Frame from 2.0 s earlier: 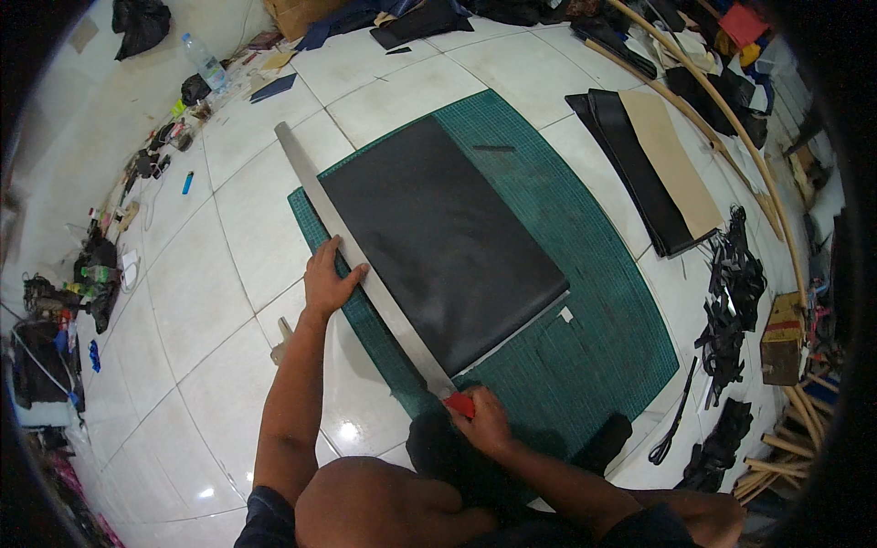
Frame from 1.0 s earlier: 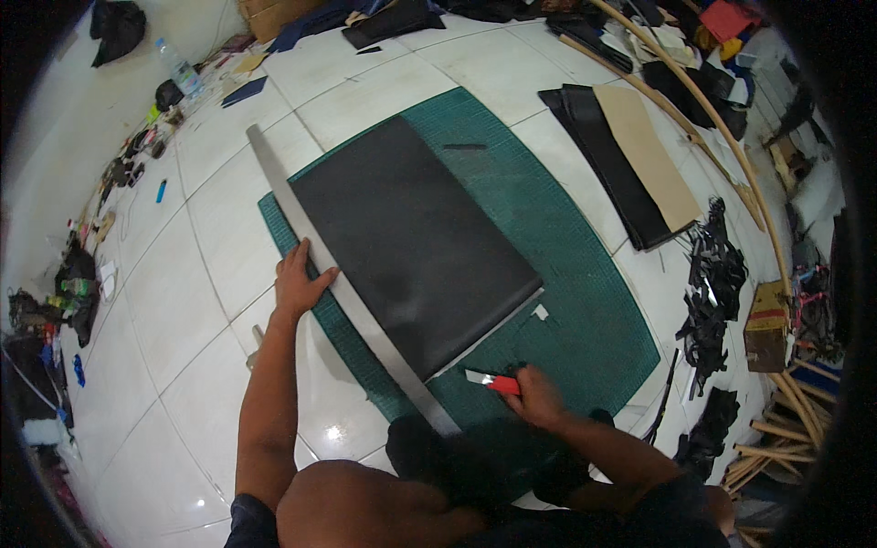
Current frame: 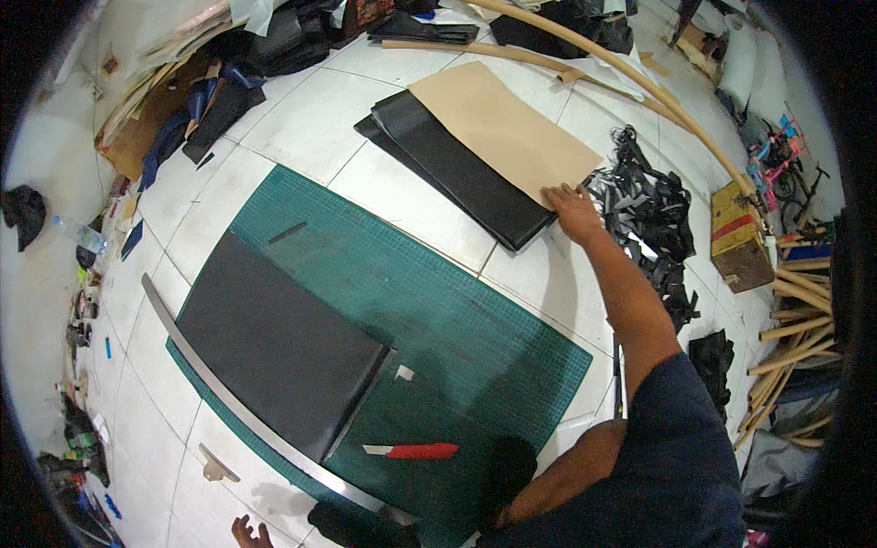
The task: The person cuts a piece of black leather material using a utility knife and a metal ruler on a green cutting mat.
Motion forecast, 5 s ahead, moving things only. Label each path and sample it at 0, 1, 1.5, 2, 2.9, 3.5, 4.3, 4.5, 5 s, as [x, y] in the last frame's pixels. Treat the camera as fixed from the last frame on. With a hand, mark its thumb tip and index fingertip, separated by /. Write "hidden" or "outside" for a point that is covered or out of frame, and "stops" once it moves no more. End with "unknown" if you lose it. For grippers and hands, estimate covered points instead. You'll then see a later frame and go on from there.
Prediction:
long metal ruler: [249, 418] [232, 419] [231, 402] [236, 404] [231, 396] [239, 416] [239, 409] stops
tan cardboard template: [504, 130] [233, 300] [274, 341] [270, 345] [276, 347] [276, 347] [283, 344] stops
left hand: [262, 523]/[244, 514] [244, 405]/[219, 386] [256, 398]/[232, 379] [269, 401]/[240, 380] [257, 403]/[221, 379] [254, 403]/[218, 379] [263, 405]/[228, 376] [261, 406]/[226, 377] [258, 412]/[224, 380]
right hand: [562, 207]/[547, 187] [302, 404]/[280, 396] [342, 446]/[325, 438] [341, 435]/[331, 418] [359, 491]/[357, 464] [347, 456]/[351, 425] [380, 355]/[394, 335] [378, 356]/[389, 336] [371, 366]/[383, 342]

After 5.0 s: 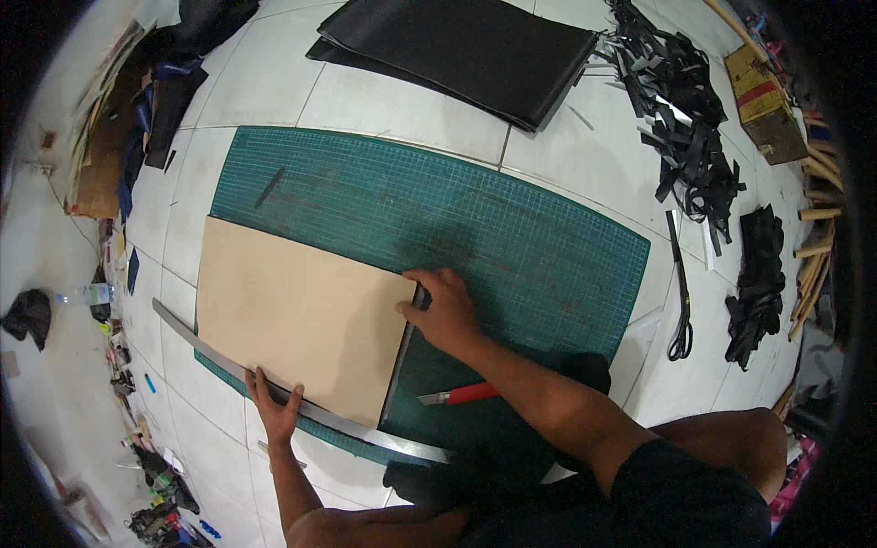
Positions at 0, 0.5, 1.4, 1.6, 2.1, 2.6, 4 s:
left hand: [299, 390]/[257, 369] [302, 393]/[258, 371] [305, 390]/[260, 369] [303, 390]/[260, 368] [299, 392]/[258, 368] [306, 385]/[263, 366] [286, 387]/[234, 357]
right hand: [402, 307]/[408, 276] [403, 311]/[411, 277] [409, 309]/[417, 275] [408, 310]/[417, 278] [404, 311]/[418, 271] [391, 295]/[406, 253] [290, 343]/[235, 325]

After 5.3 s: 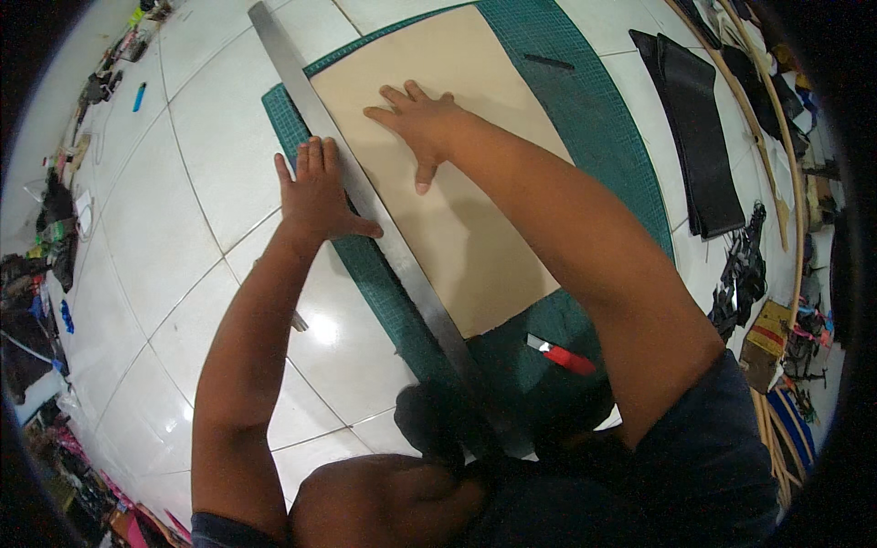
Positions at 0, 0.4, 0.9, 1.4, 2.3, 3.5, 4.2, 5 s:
red utility knife: [562, 356] [562, 356] [562, 356] [558, 356] [350, 108] [379, 194] [495, 390] [313, 84]
long metal ruler: [388, 237] [380, 222] [383, 234] [379, 225] [371, 207] [370, 204] [390, 237] [371, 206]
tan cardboard template: [447, 171] [485, 161] [529, 151] [584, 125] stops

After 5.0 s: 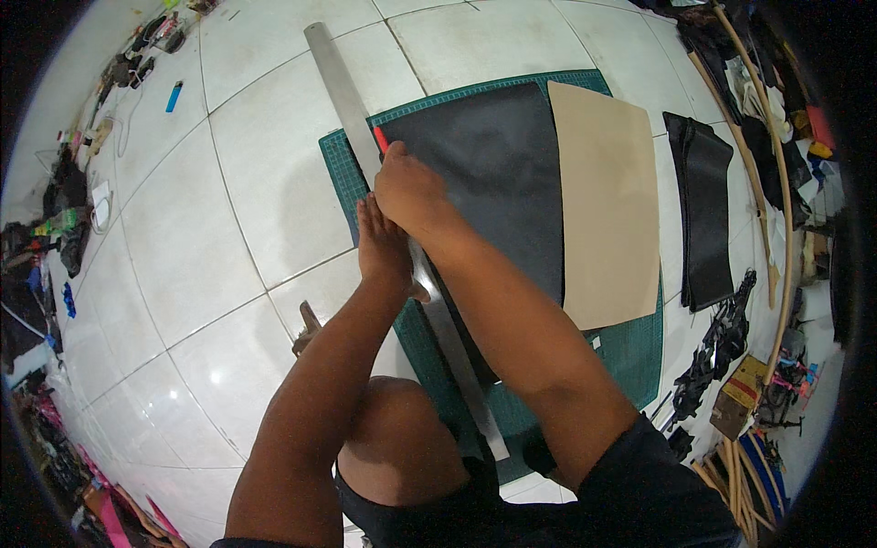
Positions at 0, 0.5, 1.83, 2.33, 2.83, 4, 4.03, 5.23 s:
red utility knife: [382, 141] [391, 167] [433, 203] [383, 144] [414, 227] [417, 174] [409, 161] [454, 311]
right hand: [386, 172]/[400, 161] [398, 194]/[406, 188] [437, 240]/[451, 230] [385, 173]/[400, 162] [419, 262]/[431, 250] [424, 215]/[437, 206] [414, 202]/[429, 193] [463, 345]/[470, 335]

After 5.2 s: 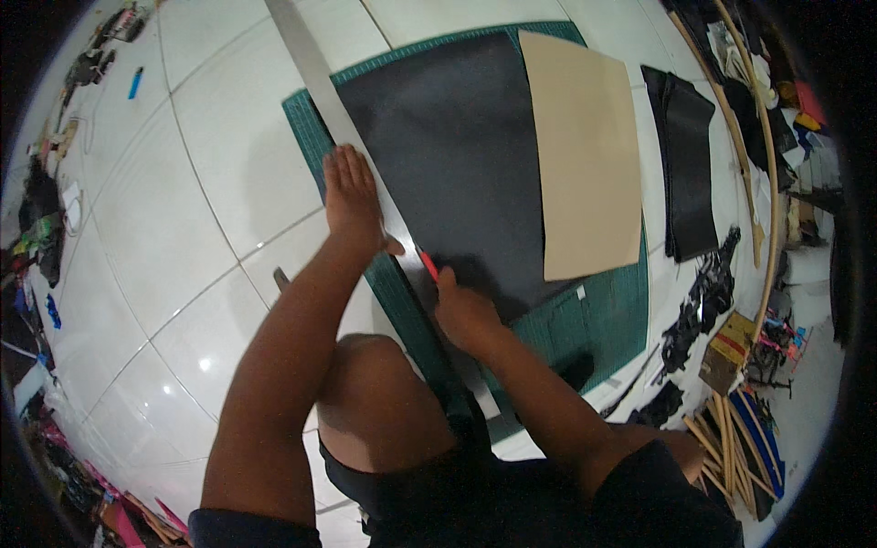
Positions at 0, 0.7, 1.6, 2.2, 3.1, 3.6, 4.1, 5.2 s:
red utility knife: [430, 266] [446, 228] [432, 217] [387, 141] [344, 107] [379, 172] [374, 135] [347, 118]
long metal ruler: [393, 223] [397, 234] [383, 208] [376, 201] [375, 202] [377, 203] [379, 205] [368, 205]
left hand: [393, 253]/[359, 157] [392, 254]/[357, 155] [362, 193]/[323, 102] [359, 191]/[328, 100] [347, 170]/[333, 102] unknown
right hand: [442, 300]/[449, 290] [431, 268]/[457, 252] [411, 252]/[445, 236] [384, 178]/[402, 164] [350, 138]/[361, 126] [394, 201]/[396, 195] [381, 176]/[392, 161] [349, 166]/[364, 144]

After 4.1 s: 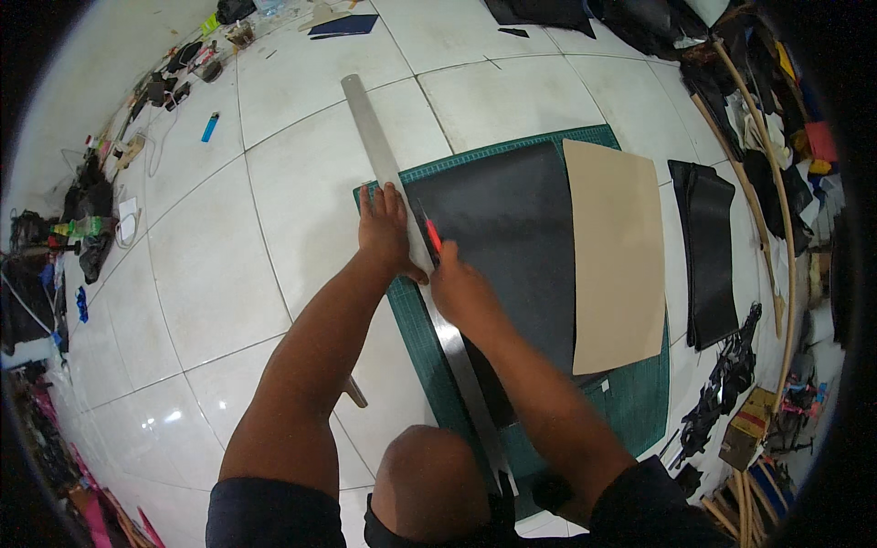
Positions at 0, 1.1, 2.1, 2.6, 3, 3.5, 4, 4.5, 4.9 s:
red utility knife: [434, 236] [410, 214] [464, 336] [409, 201] [408, 201] [431, 249] [485, 391] [484, 430] [482, 418]
long metal ruler: [430, 297] [420, 295] [433, 300] [433, 297] [433, 296] [431, 301] [438, 312] [437, 319] [422, 301]
left hand: [414, 280]/[395, 193] [397, 252]/[394, 194] [417, 286]/[395, 193] [401, 255]/[395, 191] [409, 272]/[397, 192] [416, 285]/[397, 193] [412, 285]/[393, 191] [409, 275]/[381, 191] [377, 248]/[361, 240]
right hand: [438, 274]/[448, 261] [408, 259]/[423, 241] [473, 368]/[481, 357] [412, 239]/[426, 225] [410, 232]/[422, 221] [439, 280]/[447, 268] [491, 417]/[500, 407] [475, 454]/[495, 443] [466, 444]/[485, 426]

